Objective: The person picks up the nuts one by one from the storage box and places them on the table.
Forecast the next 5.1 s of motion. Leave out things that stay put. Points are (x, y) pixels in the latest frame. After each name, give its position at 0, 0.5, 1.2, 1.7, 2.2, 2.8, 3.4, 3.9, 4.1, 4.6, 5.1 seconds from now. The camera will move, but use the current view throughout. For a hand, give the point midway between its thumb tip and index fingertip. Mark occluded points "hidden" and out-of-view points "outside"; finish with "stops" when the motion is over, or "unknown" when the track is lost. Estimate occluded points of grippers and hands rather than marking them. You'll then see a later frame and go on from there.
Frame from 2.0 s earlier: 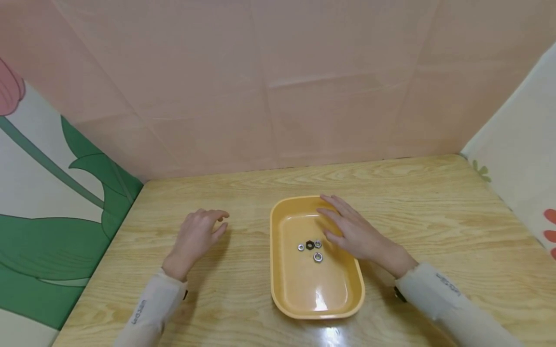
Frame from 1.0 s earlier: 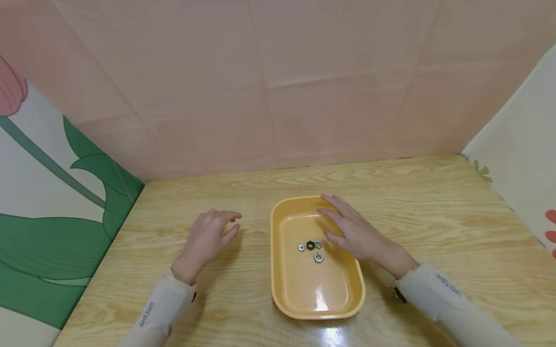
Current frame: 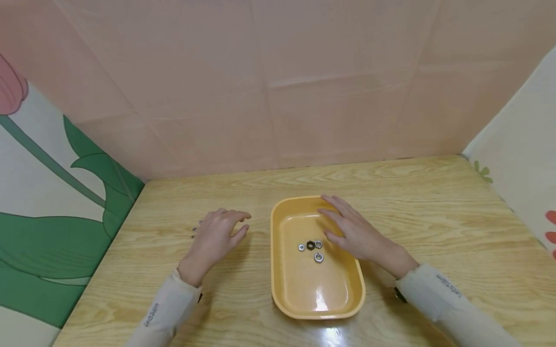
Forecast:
left hand: (260, 223) (266, 222) (272, 223) (278, 225) (284, 227) (292, 231) (299, 236) (305, 240) (307, 240) (311, 243) (315, 245)

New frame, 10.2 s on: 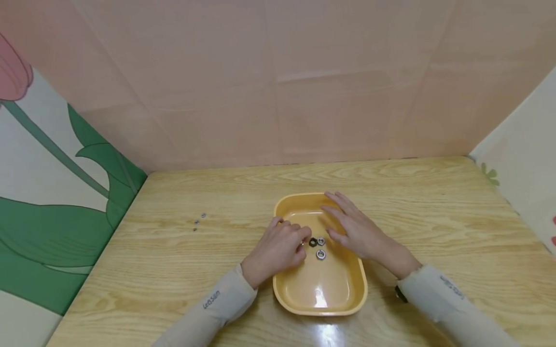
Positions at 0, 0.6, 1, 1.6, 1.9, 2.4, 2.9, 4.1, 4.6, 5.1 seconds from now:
small silver hex nut: (302, 243) (302, 243) (302, 242) (302, 240) (302, 238) (297, 230) (290, 227) (264, 222) (256, 221) (248, 220)
left hand: (313, 246) (312, 246) (315, 244) (316, 243) (316, 240) (312, 233) (305, 229) (279, 223) (271, 222) (263, 222)

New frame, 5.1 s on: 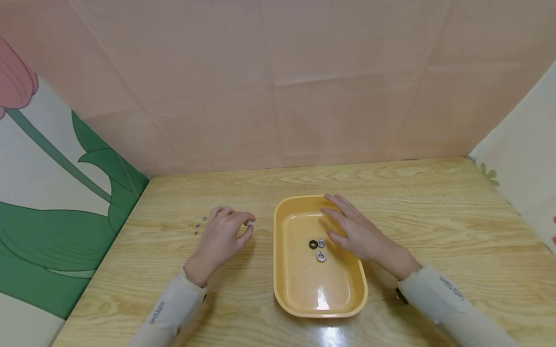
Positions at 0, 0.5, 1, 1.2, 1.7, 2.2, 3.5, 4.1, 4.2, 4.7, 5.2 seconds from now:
small silver hex nut: (248, 223) (240, 224) (235, 224) (233, 223) (223, 226) (216, 226) (193, 227) (186, 228) (186, 228) (181, 229) (177, 231)
left hand: (263, 224) (255, 225) (250, 225) (247, 224) (238, 227) (231, 227) (209, 228) (200, 229) (199, 229) (194, 230) (190, 232)

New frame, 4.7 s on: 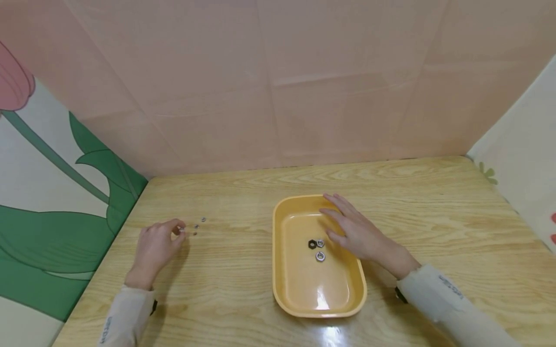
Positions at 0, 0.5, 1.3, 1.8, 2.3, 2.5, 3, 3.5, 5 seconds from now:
small silver hex nut: (180, 229) (176, 231) (170, 238) (172, 241) stops
left hand: (193, 230) (189, 232) (184, 241) (186, 246) (186, 247) (186, 247) (187, 246) (188, 240) (204, 229)

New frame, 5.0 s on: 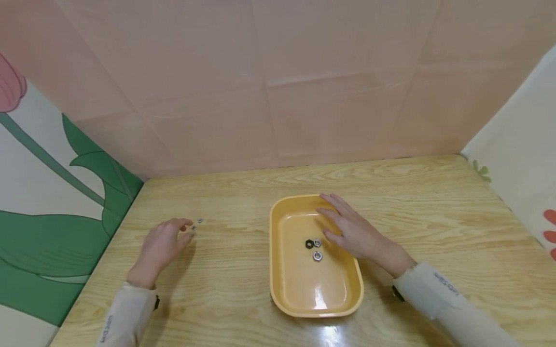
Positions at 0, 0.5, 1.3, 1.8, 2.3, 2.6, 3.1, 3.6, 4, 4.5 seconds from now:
left hand: (201, 230) (210, 231) (227, 231) (234, 228) (241, 228) (245, 226) (251, 223) (258, 220) (262, 219) (268, 219)

